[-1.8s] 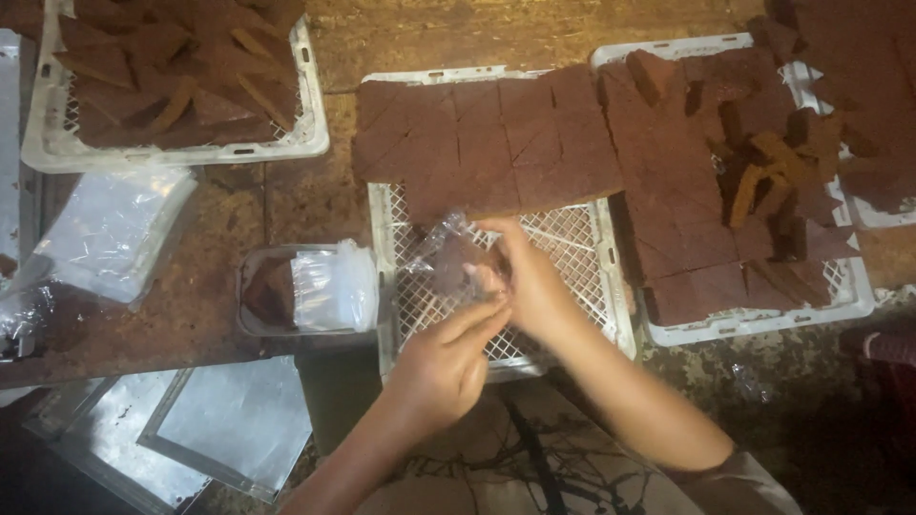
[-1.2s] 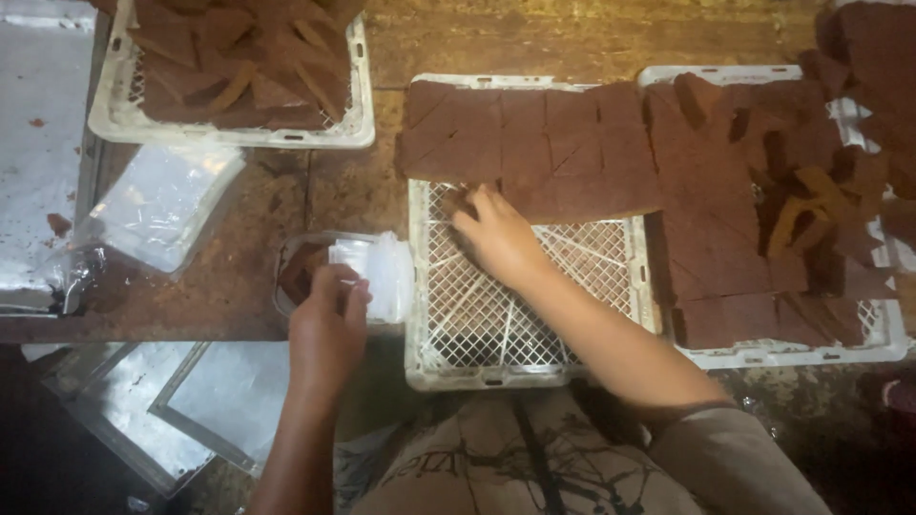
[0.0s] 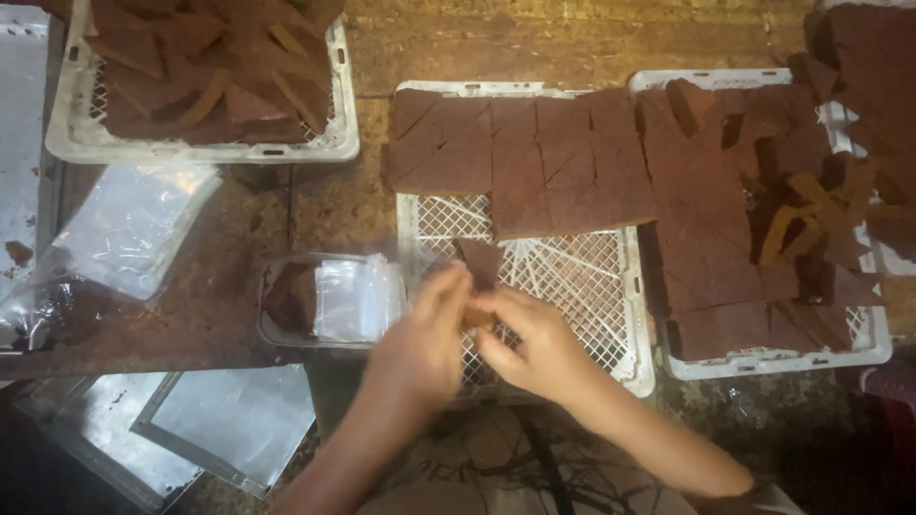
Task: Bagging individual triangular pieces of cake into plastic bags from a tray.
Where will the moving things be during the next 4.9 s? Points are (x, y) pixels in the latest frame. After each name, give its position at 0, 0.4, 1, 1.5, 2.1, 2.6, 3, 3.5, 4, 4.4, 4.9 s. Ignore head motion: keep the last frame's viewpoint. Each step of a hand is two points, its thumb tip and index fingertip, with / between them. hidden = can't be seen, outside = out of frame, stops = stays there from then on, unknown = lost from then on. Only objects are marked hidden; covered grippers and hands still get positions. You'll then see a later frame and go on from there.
triangular brown cake piece: (475, 312) (512, 206) hidden hidden hidden hidden hidden hidden hidden hidden hidden
triangular brown cake piece: (481, 260) (481, 260) (513, 260) (478, 301) hidden hidden hidden hidden hidden hidden hidden
triangular brown cake piece: (512, 210) (512, 210) (512, 210) (512, 210) (517, 227) (479, 310) (525, 180) hidden hidden hidden hidden
triangular brown cake piece: (532, 223) (532, 223) (532, 223) (532, 223) (524, 240) (518, 278) (511, 319) (500, 309) (446, 328) (484, 137) hidden
triangular brown cake piece: (584, 220) (584, 220) (584, 220) (584, 220) (584, 220) (584, 220) (584, 220) (584, 220) (584, 220) (578, 212) (573, 204)
small clear plastic bag: (441, 279) (518, 187) hidden hidden hidden hidden hidden hidden hidden hidden hidden
small clear plastic bag: hidden (365, 288) (353, 294) (464, 298) hidden hidden hidden hidden hidden hidden hidden
small clear plastic bag: hidden hidden hidden (359, 303) (353, 298) (420, 285) (523, 190) hidden hidden hidden hidden
small clear plastic bag: hidden hidden hidden hidden hidden hidden (351, 299) (352, 298) (400, 291) (485, 135) hidden
left hand: (449, 321)/(465, 273) (394, 311)/(381, 288) (366, 321)/(376, 289) (473, 353)/(508, 315) (375, 327)/(376, 314) (437, 338)/(446, 275) (403, 310)/(399, 289) (366, 326)/(362, 317) (410, 334)/(437, 301) (382, 313)/(376, 291) (374, 312)/(372, 301)
right hand: (479, 330)/(461, 307) (551, 270)/(528, 222) (506, 293)/(507, 251) (498, 325)/(452, 303) (538, 249)/(535, 206) (504, 332)/(486, 306) (547, 287)/(525, 240) (499, 329)/(488, 271) (482, 355)/(434, 321) (560, 257)/(530, 208) (570, 225)/(579, 187)

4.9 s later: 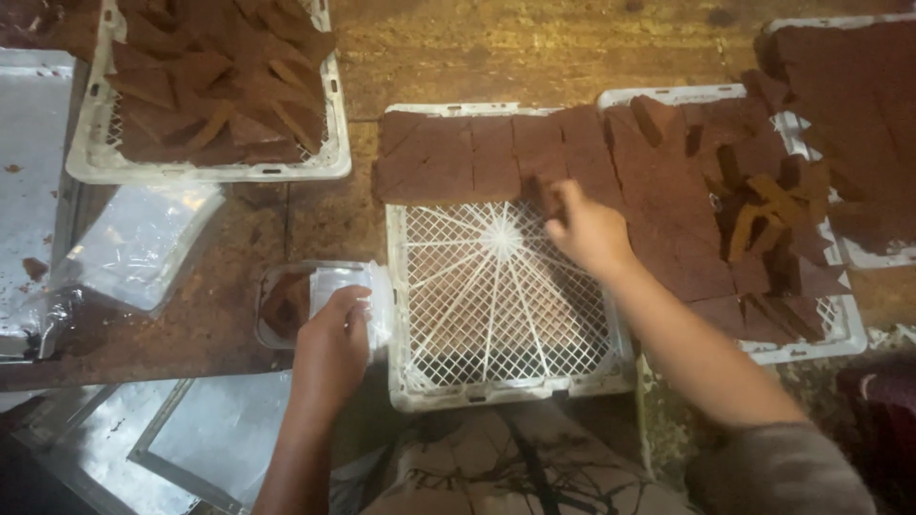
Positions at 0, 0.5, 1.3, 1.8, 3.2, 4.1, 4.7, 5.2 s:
triangular brown cake piece: (541, 196) (523, 262) (479, 320) hidden hidden hidden hidden hidden
triangular brown cake piece: (552, 209) (510, 285) (510, 298) (510, 298) (418, 318) hidden hidden hidden
triangular brown cake piece: (592, 201) (592, 201) (592, 201) (592, 201) (592, 201) (592, 201) (584, 197) (513, 306)
triangular brown cake piece: (611, 216) (611, 216) (611, 216) (611, 216) (611, 216) (611, 216) (596, 209) (486, 321)
small clear plastic bag: (343, 295) (351, 292) (470, 316) hidden hidden hidden hidden hidden
small clear plastic bag: hidden hidden (351, 301) (351, 301) (366, 289) hidden hidden hidden
left hand: (367, 308)/(365, 298) (364, 318)/(375, 281) (486, 369)/(515, 349) (392, 345)/(399, 351) (391, 334)/(390, 276) (389, 416)/(379, 458) (397, 410)/(378, 466) (387, 326)/(368, 309)
right hand: (551, 228)/(557, 193) (522, 277)/(526, 254) (472, 344)/(472, 364) (517, 320)/(530, 352) (463, 334)/(428, 321) (541, 257)/(536, 211) (566, 219)/(607, 186) (503, 337)/(497, 278)

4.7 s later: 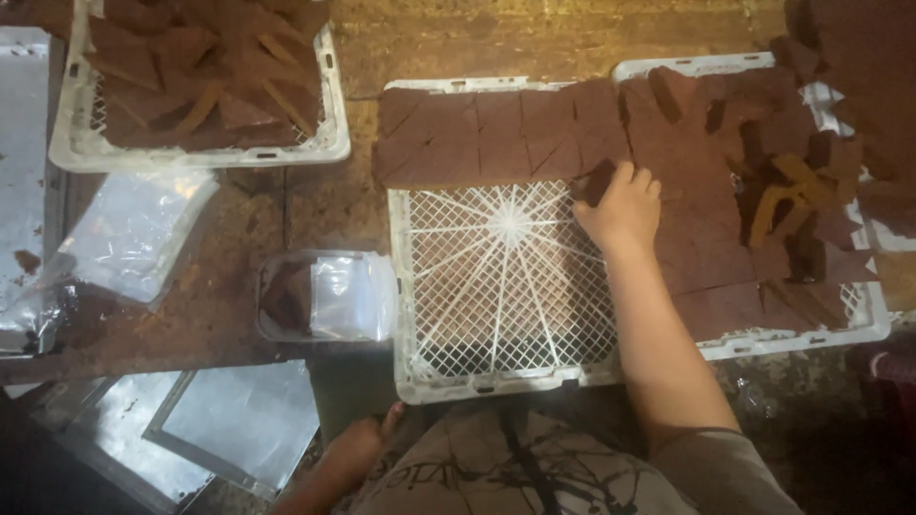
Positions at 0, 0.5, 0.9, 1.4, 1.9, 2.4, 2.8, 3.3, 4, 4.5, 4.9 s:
triangular brown cake piece: (597, 182) (523, 303) (520, 310) (455, 313) (440, 291) hidden hidden hidden hidden hidden hidden
triangular brown cake piece: (610, 195) (495, 318) (485, 331) (485, 331) (485, 331) (485, 331) (471, 320) (460, 298) hidden hidden hidden
triangular brown cake piece: hidden hidden hidden hidden hidden hidden hidden hidden (585, 121) (544, 226) (523, 253)
triangular brown cake piece: hidden hidden hidden hidden hidden hidden hidden hidden hidden (496, 237) (473, 268)
triangular brown cake piece: hidden hidden hidden hidden hidden hidden hidden hidden hidden (532, 265) (511, 330)
triangular brown cake piece: hidden hidden hidden hidden hidden hidden hidden hidden hidden (549, 283) (533, 354)
small clear plastic bag: (348, 295) (348, 295) (353, 293) (365, 269) (437, 287) hidden hidden hidden hidden hidden hidden
small clear plastic bag: hidden hidden hidden hidden (349, 297) (349, 297) (351, 292) (455, 294) hidden hidden hidden
left hand: (405, 403)/(387, 457) (392, 325)/(371, 308) (366, 315)/(368, 306) (399, 300)/(411, 282) (449, 350)/(490, 321) (385, 316)/(365, 301) (374, 319)/(383, 294) (480, 356)/(499, 305) (357, 336)/(369, 322) (357, 310)/(373, 309) (376, 311)/(372, 296)
right hand: (577, 205)/(621, 169) (512, 333)/(506, 271) (508, 343)/(521, 292) (453, 333)/(461, 307) (480, 311)/(484, 300) (525, 262)/(526, 219) (480, 330)/(461, 318) (494, 316)/(456, 289) (568, 81)/(577, 60) (551, 221)/(555, 210) (527, 271)/(523, 247)

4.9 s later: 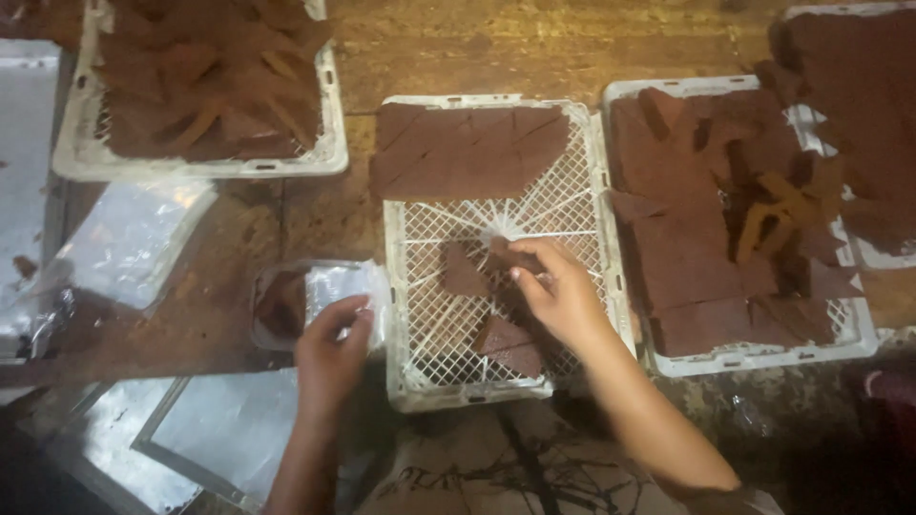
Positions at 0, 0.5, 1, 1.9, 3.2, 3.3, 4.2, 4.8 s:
triangular brown cake piece: (512, 257) (435, 302) hidden hidden hidden hidden hidden hidden
triangular brown cake piece: (461, 270) (461, 270) (461, 270) (413, 318) hidden hidden hidden hidden
triangular brown cake piece: (540, 271) (532, 296) (532, 296) (532, 296) (556, 287) (539, 288) (459, 336) (457, 341)
small clear plastic bag: (342, 296) (435, 301) hidden hidden hidden hidden hidden hidden
small clear plastic bag: hidden hidden hidden hidden (347, 295) (351, 296) (425, 288) (448, 291)
left hand: (367, 313)/(363, 298) (489, 371)/(506, 347) (378, 323)/(377, 313) (386, 335)/(389, 284) (347, 340)/(372, 312) (373, 339)/(399, 319) (446, 339)/(461, 287) (437, 335)/(444, 301)
right hand: (516, 275)/(512, 251) (470, 338)/(440, 322) (481, 274)/(482, 222) (453, 334)/(420, 317) (559, 308)/(549, 280) (549, 311)/(540, 282) (505, 342)/(467, 339) (472, 359)/(454, 356)

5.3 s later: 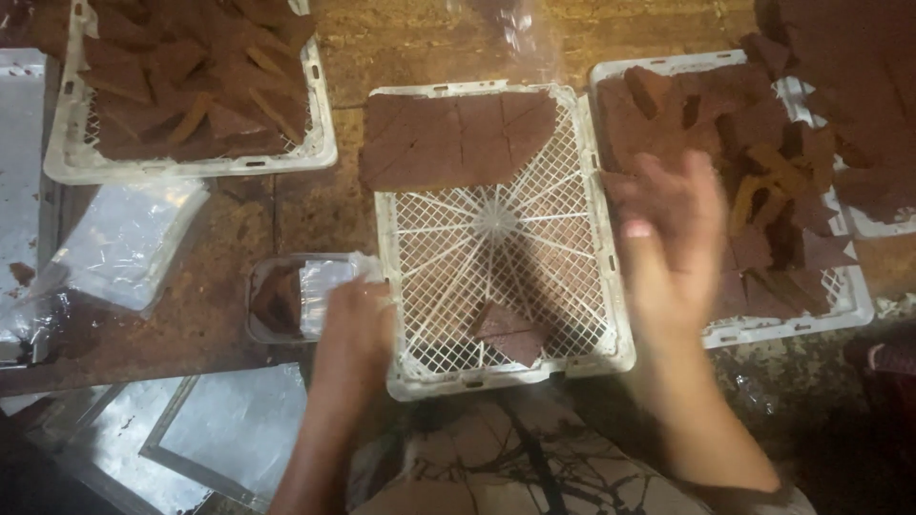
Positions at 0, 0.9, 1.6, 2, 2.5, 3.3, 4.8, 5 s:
triangular brown cake piece: (501, 322) (426, 310) (516, 68) hidden hidden hidden hidden hidden
triangular brown cake piece: (520, 346) (520, 346) (520, 346) (522, 351) (439, 306) hidden hidden hidden
small clear plastic bag: (335, 286) (379, 281) (519, 94) hidden hidden hidden hidden hidden
small clear plastic bag: hidden hidden (338, 286) (339, 290) (385, 260) hidden hidden hidden
left hand: (382, 310)/(393, 304) (404, 331)/(416, 276) (368, 301)/(371, 287) (332, 304)/(338, 294) (414, 319)/(427, 271) (335, 296)/(338, 287) (346, 294)/(338, 284) (377, 309)/(334, 275)
right hand: (632, 223)/(691, 156) (465, 341)/(425, 319) (577, 264)/(606, 200) (530, 385)/(508, 342) (481, 335)/(452, 319) (494, 77)/(495, 59) (462, 302)/(484, 266) (494, 228)/(494, 219)

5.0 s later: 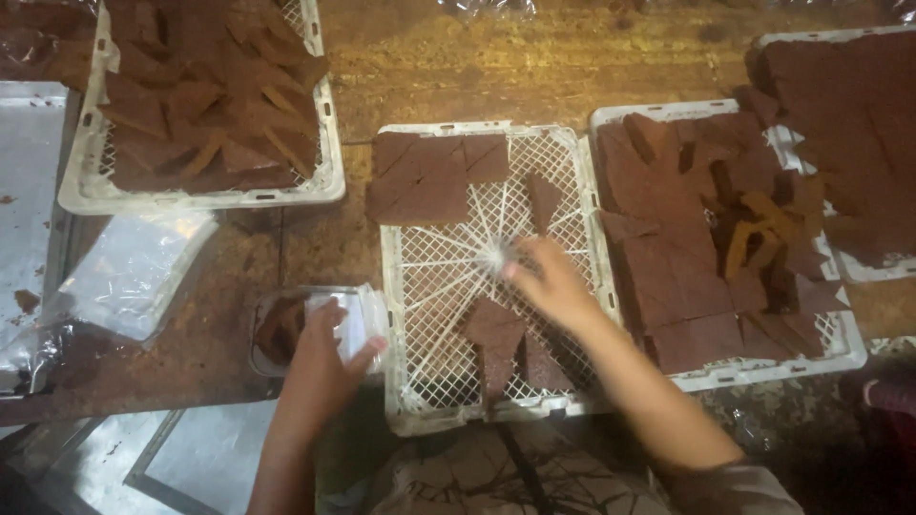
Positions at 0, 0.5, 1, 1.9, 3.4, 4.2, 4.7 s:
triangular brown cake piece: (542, 199) (498, 241) (439, 376) hidden hidden hidden hidden
triangular brown cake piece: (544, 363) (544, 363) hidden hidden (485, 327) (486, 355) hidden
small clear plastic bag: (346, 322) (343, 322) (414, 308) hidden hidden hidden hidden
small clear plastic bag: hidden hidden hidden hidden (342, 321) (462, 344) hidden
left hand: (382, 342)/(339, 306) (353, 348)/(346, 354) (427, 357)/(435, 297) (365, 349)/(359, 339) (357, 349)/(360, 334) (452, 361)/(475, 355) (365, 334)/(363, 331)
right hand: (500, 265)/(499, 255) (505, 252)/(521, 209) (462, 345)/(441, 339) (493, 332)/(493, 315) (513, 355)/(475, 314) (492, 356)/(448, 343) (475, 398)/(492, 366)

